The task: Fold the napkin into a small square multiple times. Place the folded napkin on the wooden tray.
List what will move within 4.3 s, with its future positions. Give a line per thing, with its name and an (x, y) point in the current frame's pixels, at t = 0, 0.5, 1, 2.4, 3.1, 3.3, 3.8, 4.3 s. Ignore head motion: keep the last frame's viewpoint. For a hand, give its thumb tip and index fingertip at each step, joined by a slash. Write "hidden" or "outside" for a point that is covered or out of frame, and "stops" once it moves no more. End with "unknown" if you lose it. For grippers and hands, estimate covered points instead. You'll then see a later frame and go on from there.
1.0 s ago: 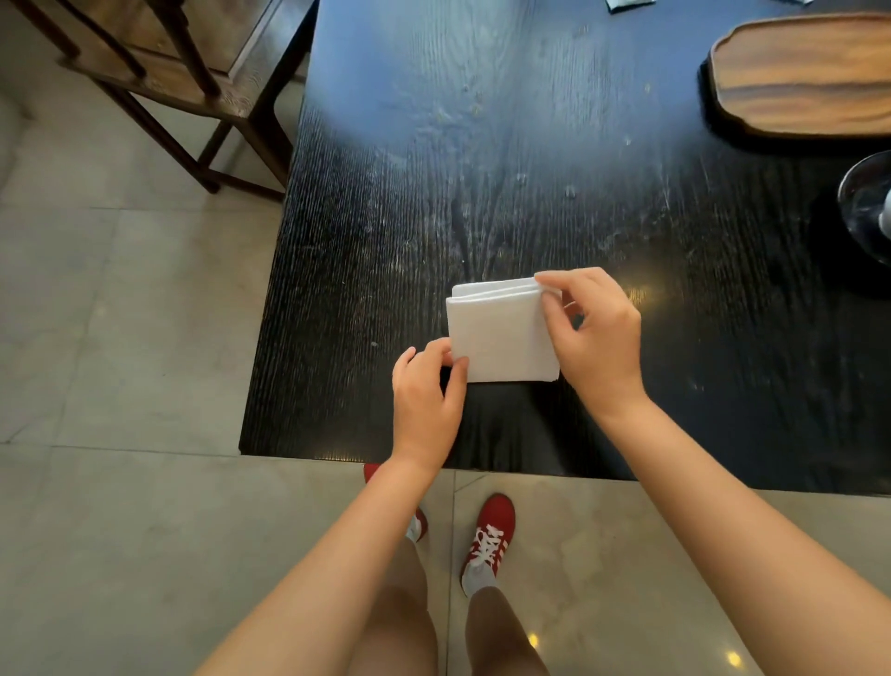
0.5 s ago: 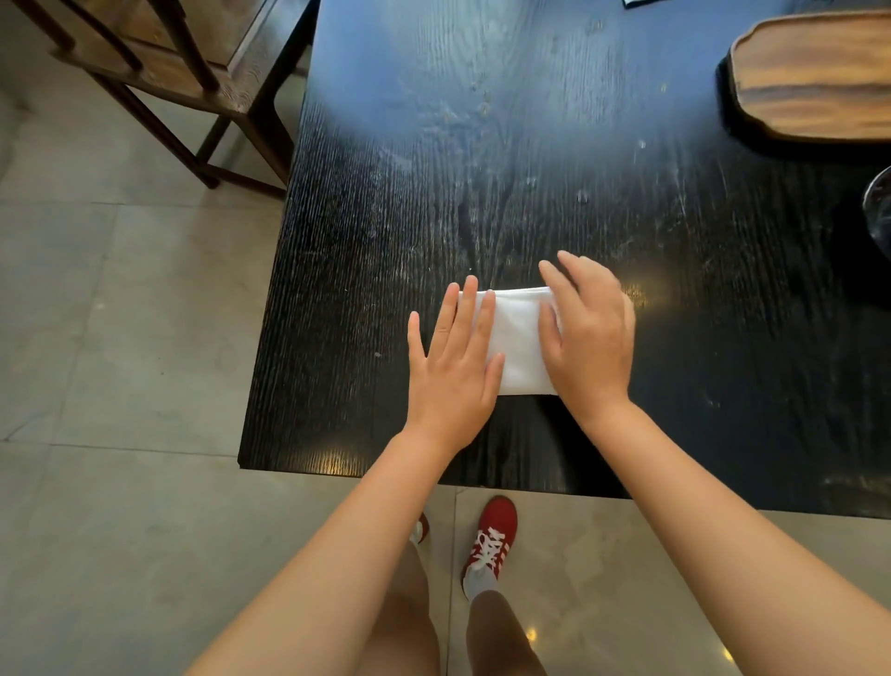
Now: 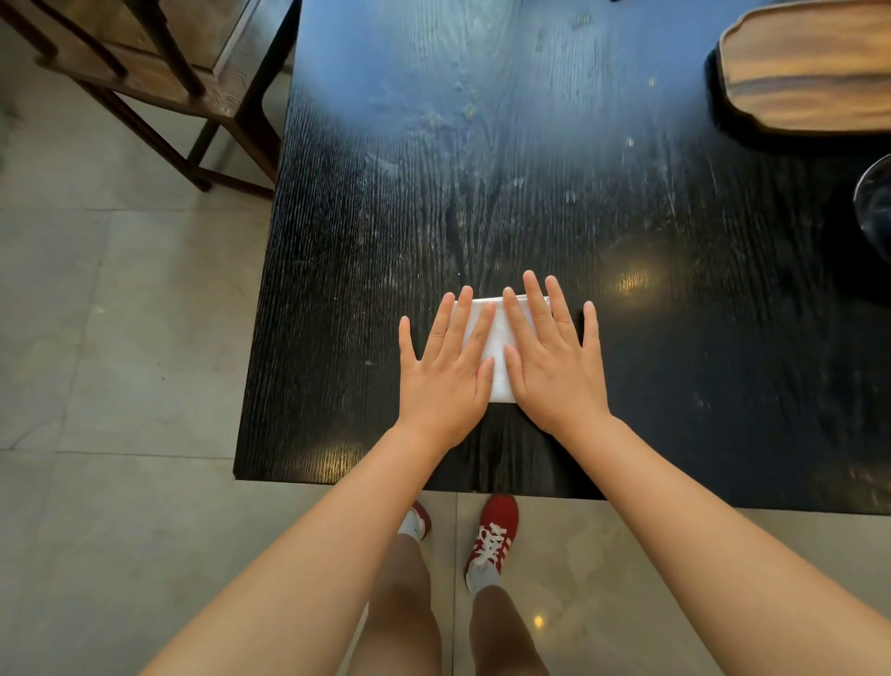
white folded napkin: (498, 348) (491, 348) (495, 347) (702, 301) (817, 127) (845, 89) (869, 39) (799, 90)
left hand: (484, 354)/(477, 301) (462, 346)/(438, 300) (458, 326)/(464, 324) (666, 286)/(658, 253) (796, 83)/(797, 16) (832, 45)/outside (872, 14)/outside (793, 70)/(796, 34)
right hand: (512, 342)/(518, 289) (509, 344)/(515, 287) (512, 342)/(521, 287) (865, 318)/(832, 295) outside outside outside outside/(880, 45)

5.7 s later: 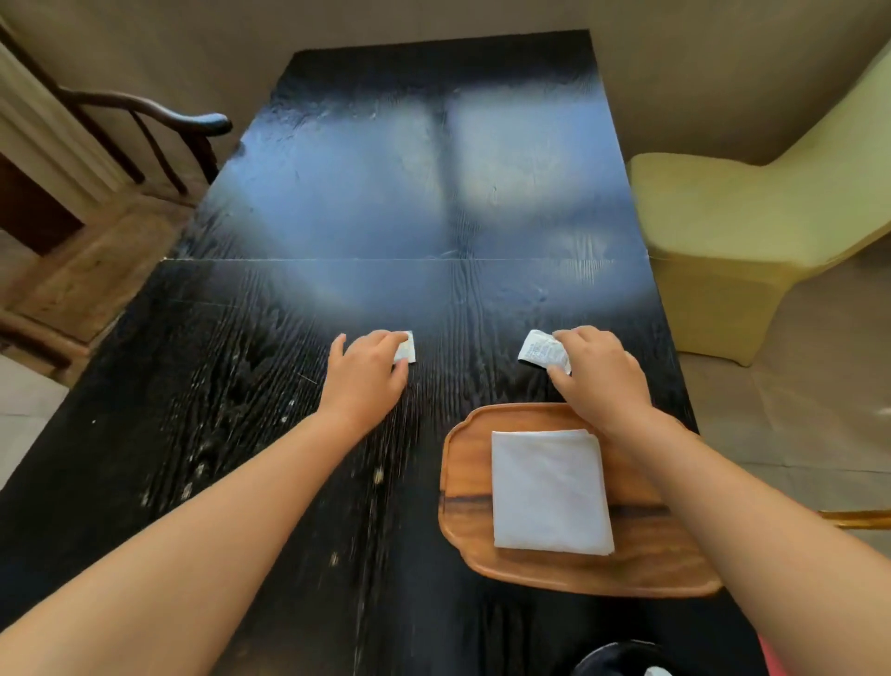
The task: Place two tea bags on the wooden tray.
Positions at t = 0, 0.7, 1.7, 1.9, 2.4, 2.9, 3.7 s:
tea bag sachet: (401, 347) (394, 349) (448, 499) (477, 508) (567, 477) (683, 469) (633, 481)
tea bag sachet: (546, 351) (543, 341) (505, 486) (505, 495) (578, 483) (694, 474) (638, 482)
left hand: (397, 358)/(400, 334) (371, 350)/(370, 355) (449, 509)/(488, 482) (494, 530)/(513, 490) (541, 492)/(554, 466) (675, 436)/(686, 435) (640, 445)/(646, 444)
right hand: (554, 363)/(560, 338) (560, 350)/(565, 354) (519, 476)/(483, 470) (511, 484)/(477, 448) (618, 490)/(617, 485) (744, 512)/(737, 495) (686, 502)/(680, 499)

